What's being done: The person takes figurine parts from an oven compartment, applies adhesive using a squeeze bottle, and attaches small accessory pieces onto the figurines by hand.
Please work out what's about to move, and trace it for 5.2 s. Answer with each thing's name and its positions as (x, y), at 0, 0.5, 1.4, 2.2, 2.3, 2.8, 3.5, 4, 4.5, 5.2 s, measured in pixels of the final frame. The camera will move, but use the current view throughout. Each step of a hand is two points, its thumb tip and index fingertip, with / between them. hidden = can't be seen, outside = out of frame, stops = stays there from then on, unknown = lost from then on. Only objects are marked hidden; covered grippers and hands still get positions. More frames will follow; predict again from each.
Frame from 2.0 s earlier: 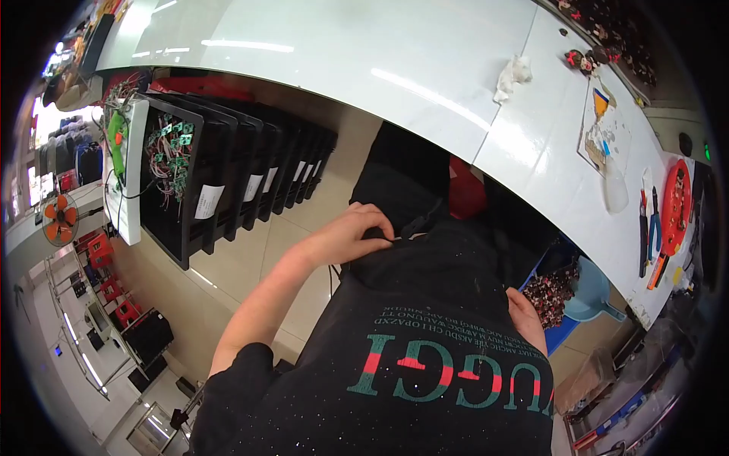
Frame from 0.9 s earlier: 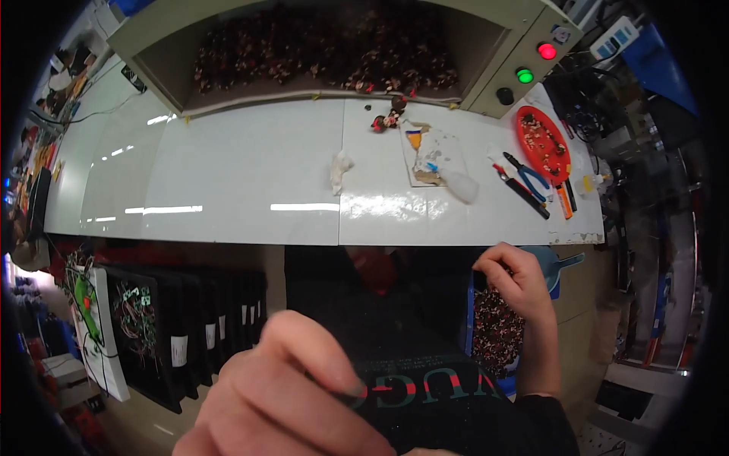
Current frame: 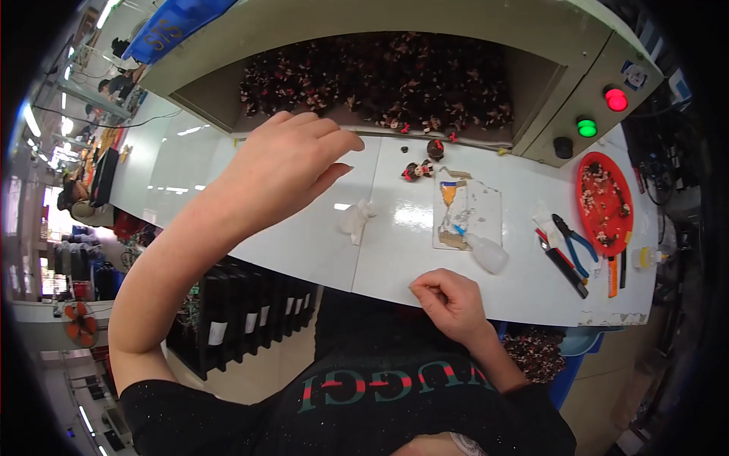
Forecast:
crumpled white tissue: (357, 220) (410, 221) (560, 177) stops
brown-haired figurine with red bow: hidden hidden hidden (369, 270) (368, 273) (396, 278) (396, 272) (394, 274) (384, 275) (397, 287)
left hand: (334, 171)/(350, 146) (396, 226)/(403, 209) (408, 41)/(400, 23) (354, 280)/(356, 252) (358, 285)/(355, 255) (385, 283)/(396, 255) (380, 279)/(390, 246) (378, 280)/(392, 248) (383, 293)/(386, 241) (397, 306)/(399, 245)
right hand: (414, 292)/(415, 289) (409, 290)/(408, 286) (399, 293)/(409, 292) (385, 286)/(386, 248) (379, 289)/(373, 260) (394, 292)/(403, 270) (388, 291)/(404, 271) (385, 293)/(401, 277) (389, 290)/(393, 254) (400, 292)/(397, 270)

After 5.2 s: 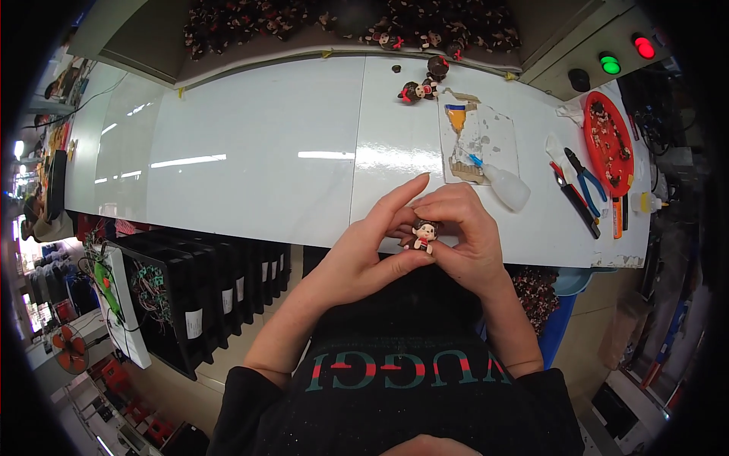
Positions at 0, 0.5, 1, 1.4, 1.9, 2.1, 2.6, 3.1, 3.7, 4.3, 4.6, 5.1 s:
brown-haired figurine with red bow: (423, 235) (422, 235) (405, 233) (403, 233) (404, 239) (404, 240) (405, 241) (404, 242) (401, 238) (425, 239) (434, 237) (443, 233)
translucent glue squeeze bottle with blue tip: (506, 186) (506, 186) (506, 183) (535, 222) (503, 238) (502, 237) (508, 238) (509, 237) (509, 170) (510, 164) stops
left hand: (428, 260)/(420, 176) (430, 259)/(430, 187) (415, 259)/(410, 204) (410, 261)/(408, 205) (412, 271)/(413, 212) (412, 273)/(413, 213) (409, 272)/(416, 211) (404, 272)/(416, 212) (403, 270)/(412, 211) (428, 268)/(416, 221) (438, 264)/(429, 220) (448, 260)/(435, 216)
right hand: (422, 240)/(422, 211) (426, 242)/(430, 215) (501, 196)/(511, 174) (518, 232)/(528, 211) (476, 256)/(492, 233) (472, 256)/(489, 233) (469, 264)/(493, 231) (468, 265)/(493, 231) (508, 177)/(508, 167) (409, 253)/(436, 215) (425, 236)/(450, 210) (438, 234)/(459, 211)

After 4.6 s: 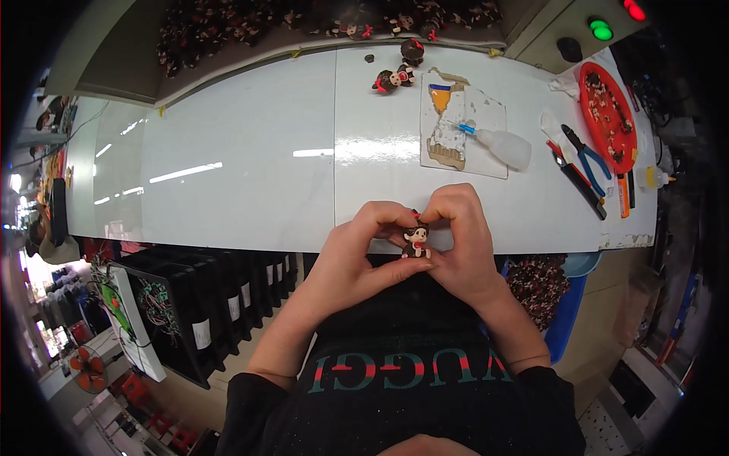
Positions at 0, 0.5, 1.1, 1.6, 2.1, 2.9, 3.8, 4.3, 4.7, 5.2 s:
brown-haired figurine with red bow: (417, 239) (427, 234) (426, 237) (416, 233) (398, 257) (421, 230) (434, 236) (425, 239) stops
left hand: (423, 267)/(410, 222) (435, 262)/(417, 216) (434, 265)/(414, 217) (432, 255)/(410, 214) (405, 302)/(379, 263) (432, 255)/(410, 212) (434, 258)/(422, 211) (427, 262)/(412, 217) (428, 268)/(413, 221) (429, 268)/(411, 221)
right hand: (409, 238)/(430, 210) (423, 234)/(441, 209) (424, 238)/(439, 213) (412, 241)/(430, 215) (399, 255)/(419, 228) (414, 235)/(434, 207) (439, 242)/(456, 217) (430, 245)/(436, 219) stops

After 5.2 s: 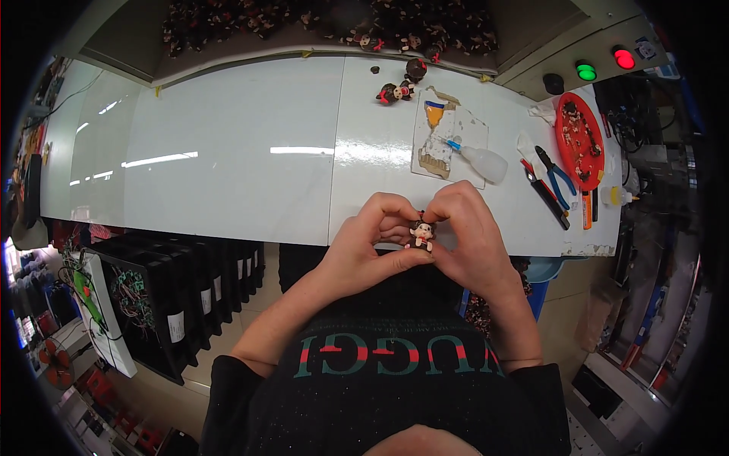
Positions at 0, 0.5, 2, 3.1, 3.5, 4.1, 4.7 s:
left hand: (424, 258)/(411, 217) (424, 258)/(410, 215) (424, 260)/(412, 215) (424, 257)/(413, 210) (427, 256)/(420, 213) (406, 228)/(424, 200) (410, 232)/(428, 209)

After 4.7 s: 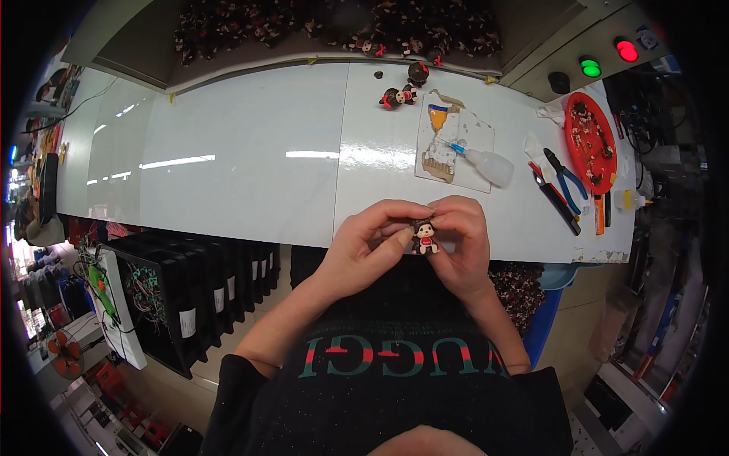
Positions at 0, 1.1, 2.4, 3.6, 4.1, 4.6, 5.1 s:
brown-haired figurine with red bow: (425, 236) (426, 232) (414, 224) (415, 223) (425, 222) stops
left hand: (406, 235)/(424, 213) (433, 256)/(426, 210) (419, 254)/(413, 197) (429, 251)/(420, 200) (432, 242)/(429, 205) (439, 240)/(424, 206) (442, 244)/(431, 205)
right hand: (419, 236)/(435, 220) (419, 235)/(438, 213) (413, 244)/(428, 224) (426, 241)/(438, 220) (433, 240)/(447, 217) (443, 234)/(448, 212) (430, 245)/(439, 211)

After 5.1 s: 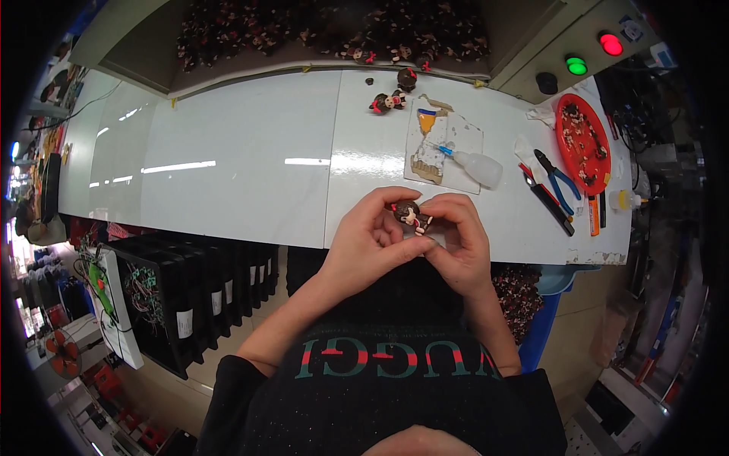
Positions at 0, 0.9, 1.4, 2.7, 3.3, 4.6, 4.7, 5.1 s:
brown-haired figurine with red bow: (407, 80) (407, 80) (407, 80) (407, 80) (407, 80) (370, 96) (373, 17) hidden
left hand: (427, 241)/(417, 204) (386, 211)/(405, 190) (386, 217)/(403, 191) (399, 229)/(398, 197) (411, 233)/(408, 193) (386, 100)/(385, 79) (386, 14)/outside (392, 76)/(386, 39)
right hand: (417, 243)/(424, 209) (408, 245)/(427, 212) (409, 237)/(424, 205) (411, 232)/(415, 205) (425, 228)/(427, 200) (450, 260)/(447, 248) (432, 258)/(429, 246) (445, 237)/(441, 227)

